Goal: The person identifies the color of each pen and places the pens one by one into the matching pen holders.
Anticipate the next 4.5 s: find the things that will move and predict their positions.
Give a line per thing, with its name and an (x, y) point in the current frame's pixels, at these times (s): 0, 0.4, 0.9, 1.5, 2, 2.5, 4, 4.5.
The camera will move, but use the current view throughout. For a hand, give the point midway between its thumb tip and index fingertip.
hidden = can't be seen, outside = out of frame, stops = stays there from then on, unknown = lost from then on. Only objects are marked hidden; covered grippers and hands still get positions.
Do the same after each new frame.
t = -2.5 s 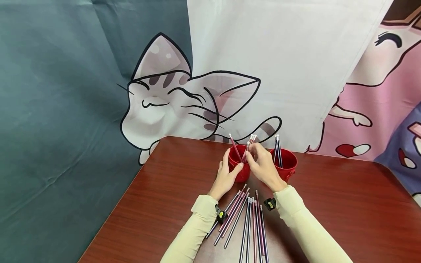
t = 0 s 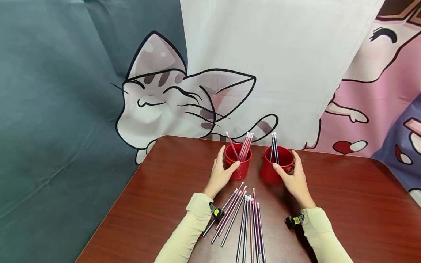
dark blue striped pencil: (261, 235) (261, 235) (263, 239) (261, 238) (259, 232) (264, 191) (274, 138) (273, 145)
left hand: (231, 154) (239, 165) (263, 228) (260, 218) (262, 219) (266, 176) (277, 126) (274, 137)

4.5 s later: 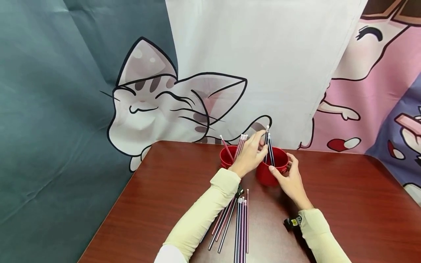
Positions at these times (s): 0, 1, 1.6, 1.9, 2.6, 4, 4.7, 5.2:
left hand: (267, 139) (263, 150) (258, 152) (250, 152) (226, 156) stops
right hand: (280, 161) (280, 161) (281, 162) (281, 162) (281, 163) (272, 163) (248, 197) (246, 203)

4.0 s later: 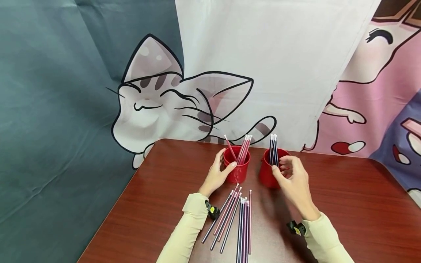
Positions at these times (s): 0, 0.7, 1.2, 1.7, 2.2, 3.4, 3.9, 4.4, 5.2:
red striped pencil: (251, 221) (251, 221) (259, 224) (262, 223) (259, 207) (249, 141) (243, 146) (240, 156) (240, 158)
dark blue striped pencil: (248, 232) (248, 232) (255, 234) (261, 234) stops
right hand: (277, 165) (251, 197) (250, 203) (253, 204) (255, 187) (253, 126) (245, 130) (240, 147) (240, 156)

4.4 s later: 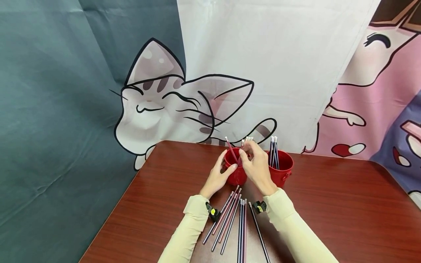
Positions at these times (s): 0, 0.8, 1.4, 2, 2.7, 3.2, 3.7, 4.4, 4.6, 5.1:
dark blue striped pencil: (259, 233) (259, 233) (259, 233) (259, 233) (259, 233) (259, 233) (259, 233) (261, 239) (257, 238) (257, 208)
left hand: (231, 158) (230, 159) (230, 159) (230, 160) (225, 169) (238, 200) (252, 220) (257, 225) (257, 226) (259, 196)
right hand: (241, 149) (241, 157) (257, 159) (288, 159) (285, 164) stops

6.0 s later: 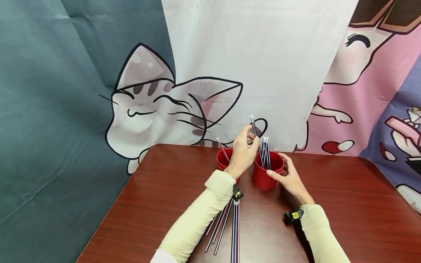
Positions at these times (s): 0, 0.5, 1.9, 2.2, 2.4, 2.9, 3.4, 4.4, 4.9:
dark blue striped pencil: (258, 142) (261, 147) (263, 155) hidden hidden hidden hidden hidden hidden
left hand: (256, 131) (261, 140) (249, 152) (234, 159) (226, 160) stops
right hand: (275, 163) (275, 163) (275, 164) (275, 164) (275, 164) (275, 164) (278, 163) (256, 179) (240, 210)

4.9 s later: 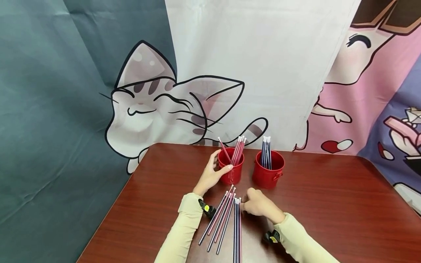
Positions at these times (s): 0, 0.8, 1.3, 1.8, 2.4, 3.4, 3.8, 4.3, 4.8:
red striped pencil: (241, 232) (251, 232) (253, 232) (250, 229) (250, 217) (237, 142) (233, 150) (232, 156) (233, 156)
right hand: (243, 209) (243, 209) (243, 210) (245, 210) (244, 191) (243, 128) (236, 140) (232, 154) (233, 155)

